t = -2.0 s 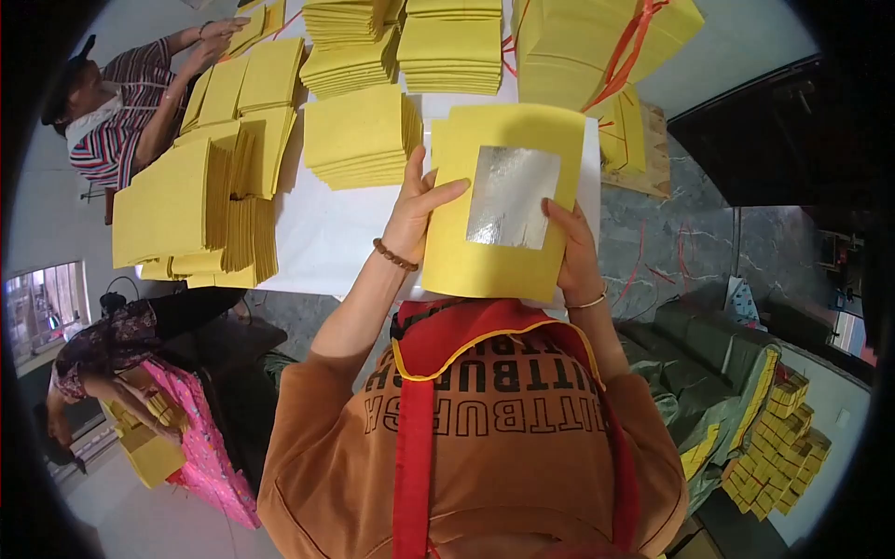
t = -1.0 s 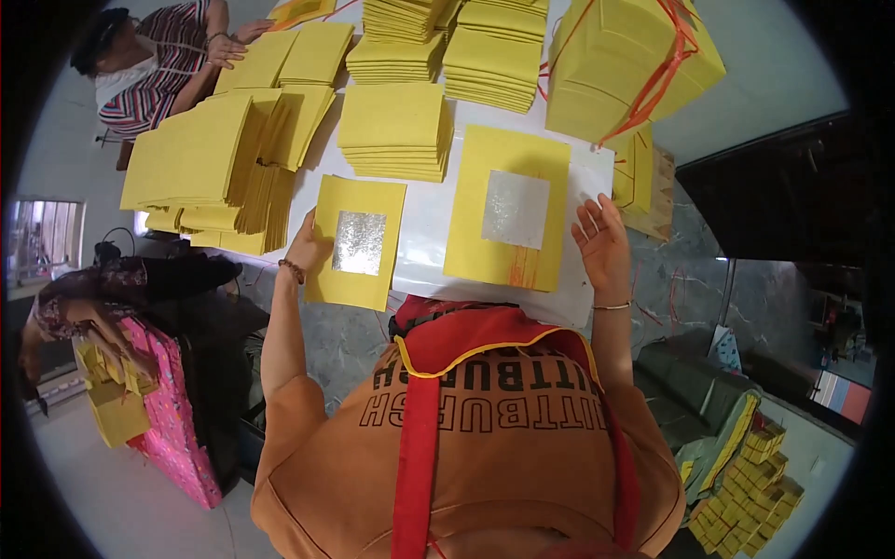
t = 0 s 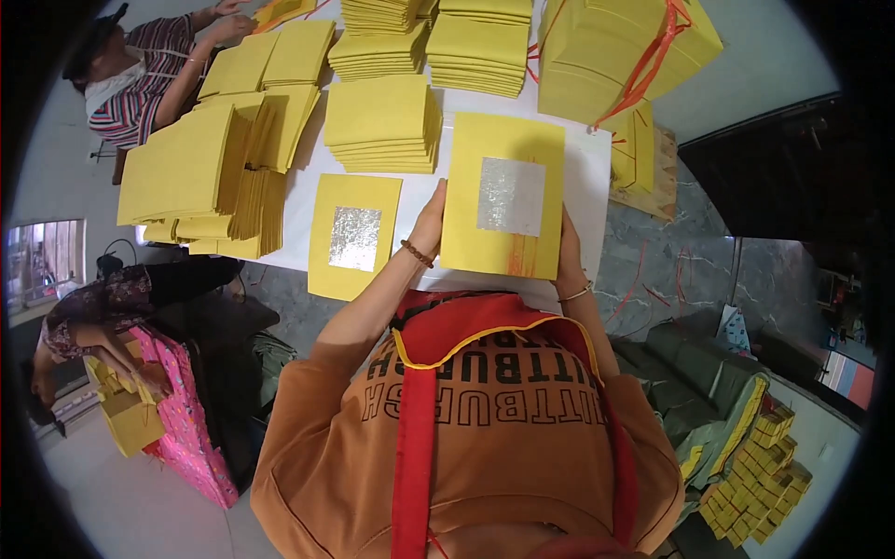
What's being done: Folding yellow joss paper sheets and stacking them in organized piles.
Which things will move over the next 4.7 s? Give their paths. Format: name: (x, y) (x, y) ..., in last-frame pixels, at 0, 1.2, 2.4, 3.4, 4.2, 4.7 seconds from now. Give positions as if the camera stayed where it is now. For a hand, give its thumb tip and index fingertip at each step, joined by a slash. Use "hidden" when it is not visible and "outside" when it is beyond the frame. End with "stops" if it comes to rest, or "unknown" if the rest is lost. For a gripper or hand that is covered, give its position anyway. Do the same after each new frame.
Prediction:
stack of folded yellow joss paper: (382, 122) (393, 129) (377, 103) (373, 95) stops
left hand: (438, 180)/(469, 187) (392, 168)/(418, 128) (381, 141)/(396, 97) (432, 167)/(455, 164) (463, 272)/(482, 232) (470, 229)/(468, 223)
right hand: (560, 207)/(540, 196) (565, 221)/(550, 211) (562, 220)/(553, 210) (582, 204)/(559, 187) (554, 207)/(536, 193) (565, 203)/(537, 193)

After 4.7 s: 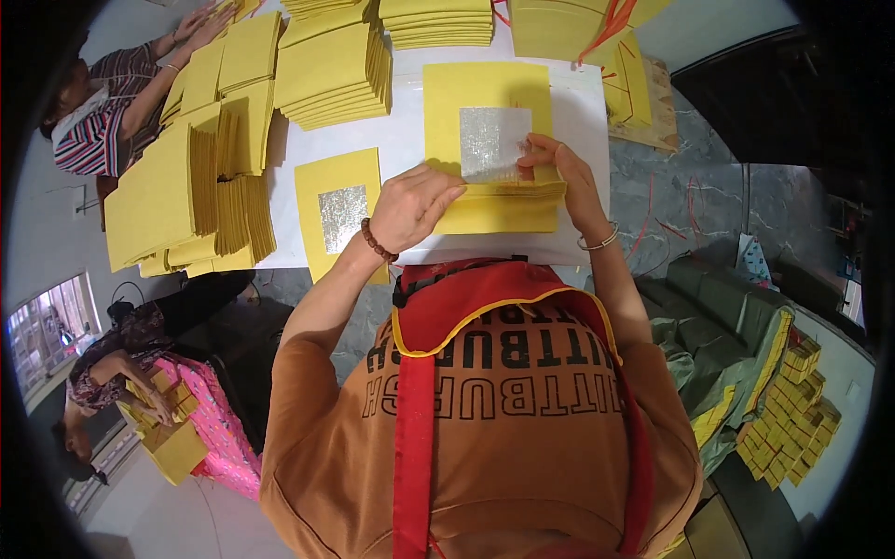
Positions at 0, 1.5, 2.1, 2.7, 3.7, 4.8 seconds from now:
yellow joss paper sheet with foil: (491, 144) (493, 168) (502, 126) (495, 183) (491, 140) (488, 140)
left hand: (459, 193)/(456, 186) (138, 212)/(148, 134) (444, 151)/(446, 141) (460, 181)/(463, 157) (449, 150)/(441, 142) (511, 164)/(513, 117)
right hand: (559, 147)/(527, 141) (540, 165)/(531, 155) (545, 155)/(541, 133) (531, 177)/(527, 159) (532, 162)/(538, 135) (524, 159)/(537, 124)

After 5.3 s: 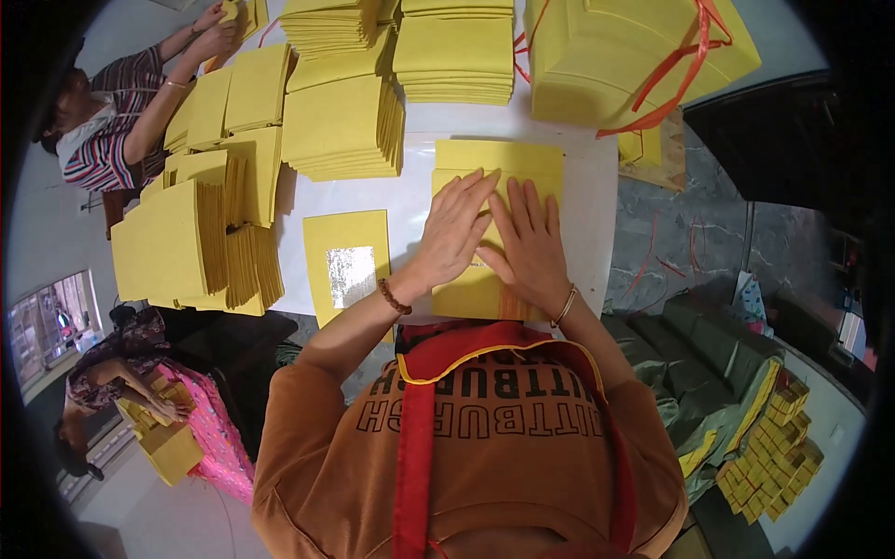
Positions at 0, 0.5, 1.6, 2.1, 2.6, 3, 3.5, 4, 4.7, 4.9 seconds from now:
yellow joss paper sheet with foil: (496, 214) (497, 215) (497, 213) (495, 214) (332, 103) (343, 115) (342, 117) (342, 117) hidden hidden
left hand: (489, 223)/(494, 179) (492, 223)/(494, 191) (478, 265)/(505, 210) (482, 243)/(506, 212) (316, 136)/(334, 103) (318, 140)/(334, 110) (326, 155)/(342, 117) (318, 164)/(319, 117) (274, 177)/(301, 174) (279, 147)/(303, 145)
right hand: (479, 252)/(490, 202) (481, 252)/(496, 207) (488, 242)/(506, 186) (573, 211)/(583, 173) (588, 219)/(589, 202) (579, 229)/(578, 215) (574, 225)/(571, 213) (573, 226)/(569, 214) (571, 222)/(568, 212) (594, 213)/(593, 203)

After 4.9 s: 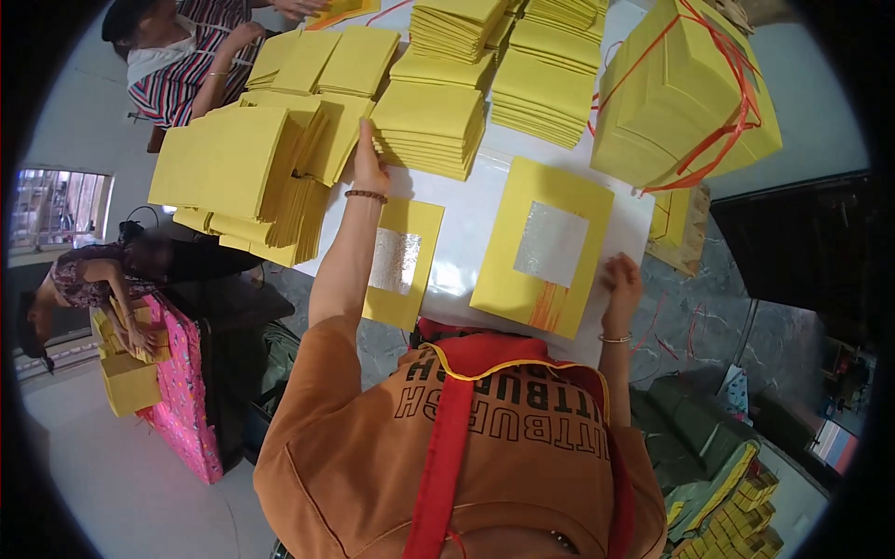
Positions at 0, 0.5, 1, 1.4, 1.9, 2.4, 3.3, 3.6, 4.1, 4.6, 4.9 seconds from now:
stack of folded yellow joss paper: (427, 129) (415, 129) (432, 123) (398, 117) (400, 114) (498, 113) (506, 133) (501, 135) stops
left hand: (360, 120)/(375, 130) (382, 127)/(381, 137) (399, 126)/(410, 135) (380, 155)/(382, 125) (390, 165)/(390, 132) (381, 118)/(420, 100) (461, 132)/(442, 81) (455, 123)/(445, 92) (451, 113)/(453, 94) (465, 114)/(448, 102) (477, 115)/(445, 104)
right hand: (622, 261)/(622, 253) (443, 131)/(449, 118) (460, 144)/(471, 123) (443, 140)/(475, 97) (456, 152)/(465, 96) (553, 151)/(533, 142) (553, 156)/(522, 145) (550, 161)/(518, 153) (550, 161)/(518, 149) (546, 162)/(512, 150) (546, 160)/(507, 148)

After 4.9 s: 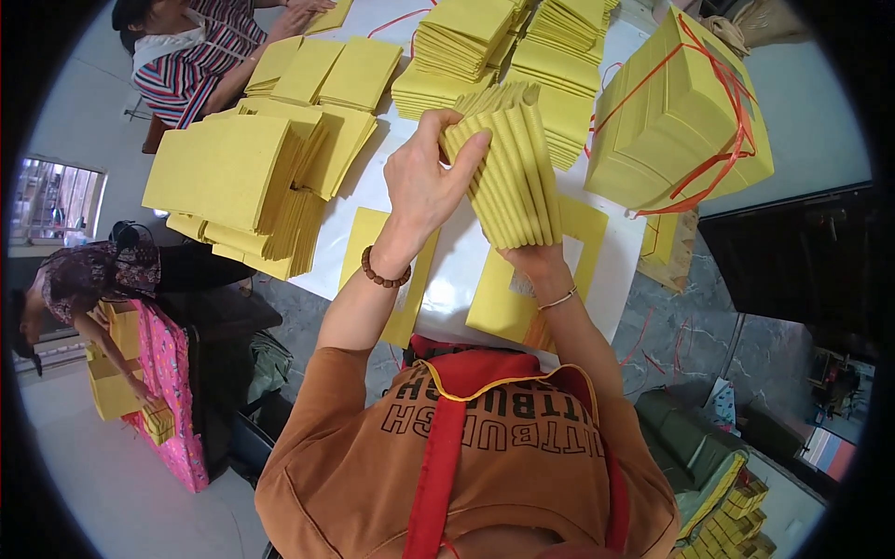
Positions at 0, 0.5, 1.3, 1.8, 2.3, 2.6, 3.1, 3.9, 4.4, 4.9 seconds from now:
stack of folded yellow joss paper: (506, 164) (490, 158) (424, 139) (423, 139) (437, 146) stops
left hand: (487, 137)/(455, 124) (465, 148)/(429, 123) (404, 137)/(374, 137) (396, 127)/(365, 155) (488, 247)/(481, 209) (506, 328)/(531, 299) (511, 333)/(520, 310) (512, 297)/(509, 297) (513, 279)/(512, 283) (500, 279)/(509, 263)
right hand: (547, 183)/(510, 169) (535, 182)/(501, 173) (575, 205)/(570, 188) (622, 255)/(623, 243) (558, 290)/(560, 275) (559, 293)/(561, 281) (580, 277)/(566, 273) (586, 277)/(567, 276) (574, 291)/(570, 274) (566, 292)/(568, 276)

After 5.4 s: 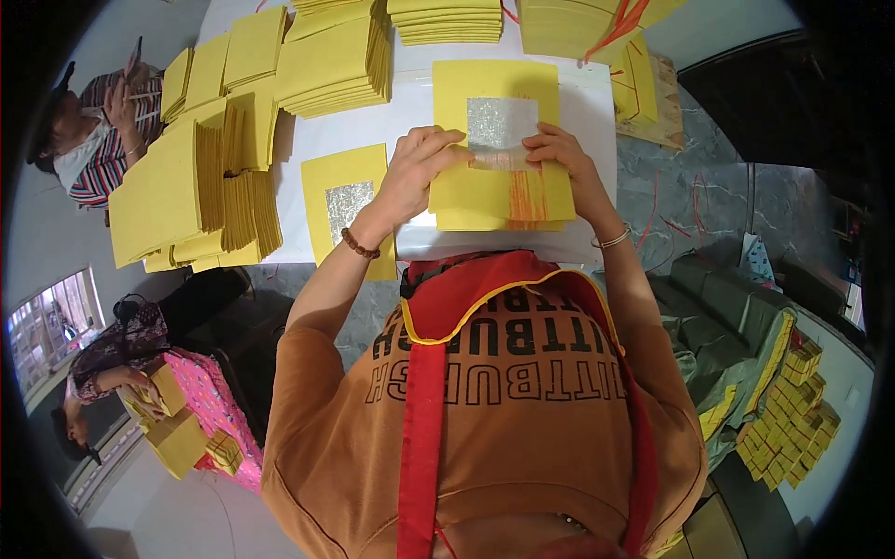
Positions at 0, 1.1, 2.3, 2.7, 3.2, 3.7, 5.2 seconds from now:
yellow joss paper sheet with foil: (502, 184) (496, 139) (503, 132) (506, 139) (332, 65) (340, 67) (332, 58)
left hand: (459, 178)/(467, 154) (453, 143)/(442, 129) (490, 189)/(505, 134) (490, 164)/(504, 127) (311, 90)/(323, 57) (315, 97)/(330, 60) (332, 85)/(350, 57)
right hand: (536, 171)/(530, 157) (542, 151)/(548, 130) (503, 172)/(517, 122) (572, 128)/(562, 102) (600, 142)/(595, 127) (593, 147)/(586, 135) (591, 153)/(589, 144)

